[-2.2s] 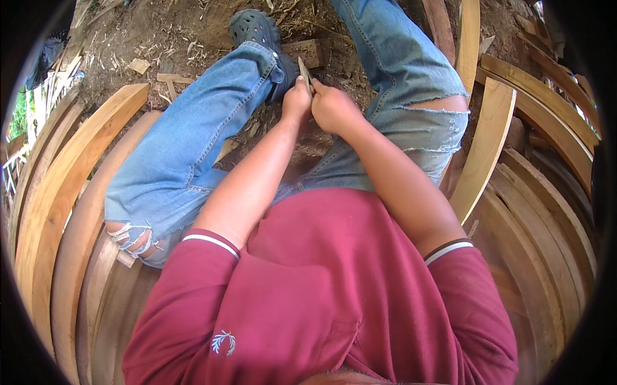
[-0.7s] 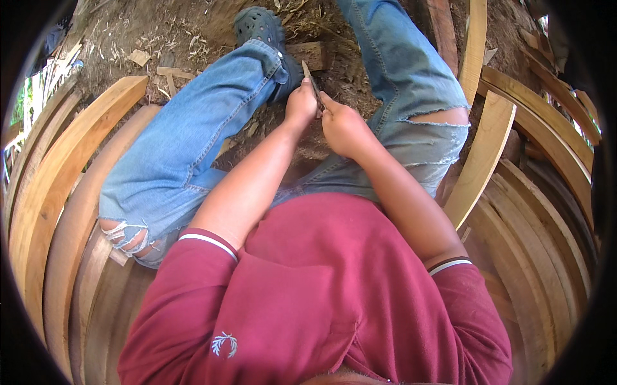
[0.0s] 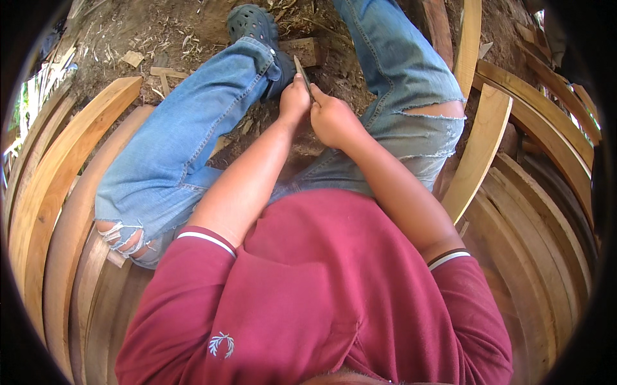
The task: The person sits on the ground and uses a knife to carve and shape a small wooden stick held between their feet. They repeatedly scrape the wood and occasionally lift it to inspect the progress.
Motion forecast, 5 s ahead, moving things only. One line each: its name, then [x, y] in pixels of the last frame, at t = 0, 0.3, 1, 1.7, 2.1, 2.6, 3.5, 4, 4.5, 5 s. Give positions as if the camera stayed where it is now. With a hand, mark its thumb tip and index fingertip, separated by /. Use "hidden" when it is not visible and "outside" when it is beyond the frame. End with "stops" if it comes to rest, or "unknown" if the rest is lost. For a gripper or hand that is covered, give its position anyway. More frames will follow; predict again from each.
right hand: [318, 104]/[316, 89] [316, 102]/[313, 84] [318, 103]/[316, 87] [320, 103]/[316, 87] [318, 97]/[314, 81] [313, 90]/[310, 76] [314, 95]/[313, 81] stops

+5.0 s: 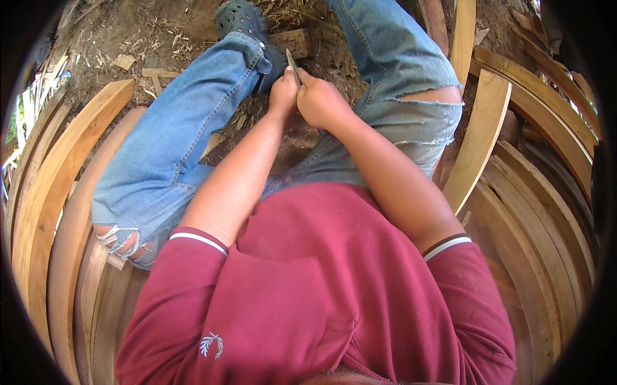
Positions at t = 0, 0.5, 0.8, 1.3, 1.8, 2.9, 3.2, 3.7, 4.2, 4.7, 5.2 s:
small pointed wooden stick: [292, 69] [293, 70] [288, 70] [153, 52] [97, 119] outside outside outside [144, 106] stops
knife with dark blue handle: [298, 82] [301, 84] [305, 56] [311, 65] [318, 78] [330, 40] [323, 17] [303, 51] [226, 148] [235, 138] [229, 143]
left hand: [289, 67]/[303, 82] [289, 66]/[301, 79] [282, 61]/[298, 77] [142, 53]/[167, 31] [98, 132]/[102, 99] [125, 128]/[109, 92] [122, 131]/[110, 98] [122, 136]/[113, 102] [131, 141]/[145, 98] [129, 146]/[139, 107] [142, 140]/[139, 121]
right hand: [307, 89]/[303, 76] [304, 86]/[301, 74] [310, 71]/[310, 54] [308, 73]/[316, 51] [320, 89]/[322, 70] [319, 30]/[314, 38] [305, 24]/[297, 29] [283, 58]/[272, 71] [226, 164]/[229, 185] [234, 156]/[235, 175] [228, 160]/[229, 181]

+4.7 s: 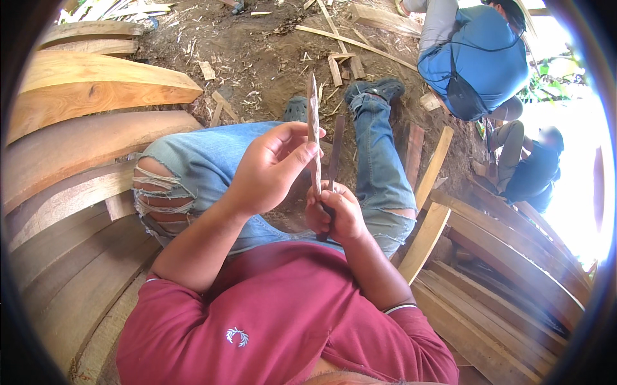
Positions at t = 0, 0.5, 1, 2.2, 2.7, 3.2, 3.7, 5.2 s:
small pointed wooden stick: [314, 137] [311, 135] [321, 138] [314, 140] [312, 141] [305, 145] [309, 146] [316, 166]
knife with dark blue handle: [331, 183] [329, 183] [335, 186] [347, 168] [346, 167] [344, 170] [342, 169] [326, 188]
left hand: [313, 145]/[322, 135] [315, 149]/[312, 139] [319, 153]/[323, 141] [314, 136]/[321, 139] [312, 136]/[316, 140] [306, 139]/[314, 141] [309, 143]/[318, 144] [315, 167]/[315, 178]
right hand: [325, 191]/[312, 202] [324, 191]/[308, 203] [331, 191]/[312, 207] [347, 170]/[340, 166] [347, 170]/[339, 166] [346, 170]/[338, 166] [345, 170]/[336, 166] [328, 200]/[328, 184]

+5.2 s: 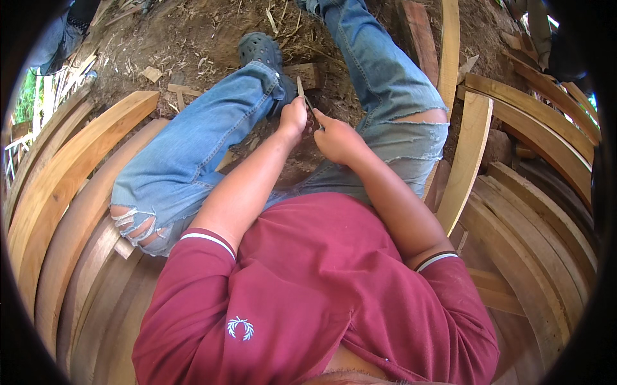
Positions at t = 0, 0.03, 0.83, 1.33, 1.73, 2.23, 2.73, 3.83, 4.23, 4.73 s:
knife with dark blue handle: [316, 118] [316, 118] [310, 114] [308, 108] [309, 108] [308, 103] [309, 102] [314, 127] stops
right hand: [321, 132]/[320, 112] [321, 132]/[320, 112] [318, 132]/[317, 111] [316, 132]/[315, 109] [318, 133]/[317, 110] [316, 129]/[314, 107] [318, 126]/[314, 105] [316, 126]/[309, 138] stops

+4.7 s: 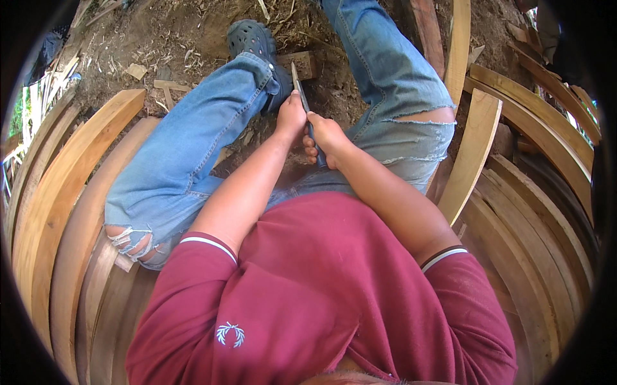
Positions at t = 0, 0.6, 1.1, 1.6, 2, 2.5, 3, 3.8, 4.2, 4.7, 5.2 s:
right hand: [311, 116]/[309, 133] [311, 115]/[310, 133] [314, 115]/[312, 132] [313, 104]/[312, 123] [315, 109]/[314, 129] [314, 106]/[310, 124] [315, 111]/[311, 128] [314, 107]/[310, 127] [313, 105]/[309, 124] stops

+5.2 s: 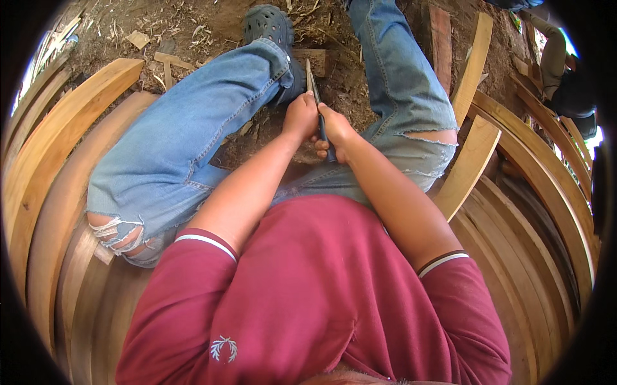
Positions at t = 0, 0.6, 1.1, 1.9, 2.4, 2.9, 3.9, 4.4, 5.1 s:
knife with dark blue handle: [319, 109] [320, 110] [321, 108] [319, 106] [319, 104] [317, 97] [316, 97] [316, 96] [350, 74]
left hand: [309, 90]/[314, 102] [311, 90]/[315, 103] [310, 90]/[315, 104] [309, 90]/[315, 102] [310, 91]/[315, 103] [312, 93]/[317, 106] [310, 92]/[316, 106] [310, 92]/[316, 105] [309, 73]/[317, 91]
right hand: [321, 102]/[315, 121] [326, 106]/[317, 119] [326, 102]/[322, 117] [322, 101]/[314, 118] [321, 99]/[313, 118] [320, 96]/[313, 111] [317, 94]/[310, 112] [318, 93]/[312, 110] [352, 73]/[336, 83]

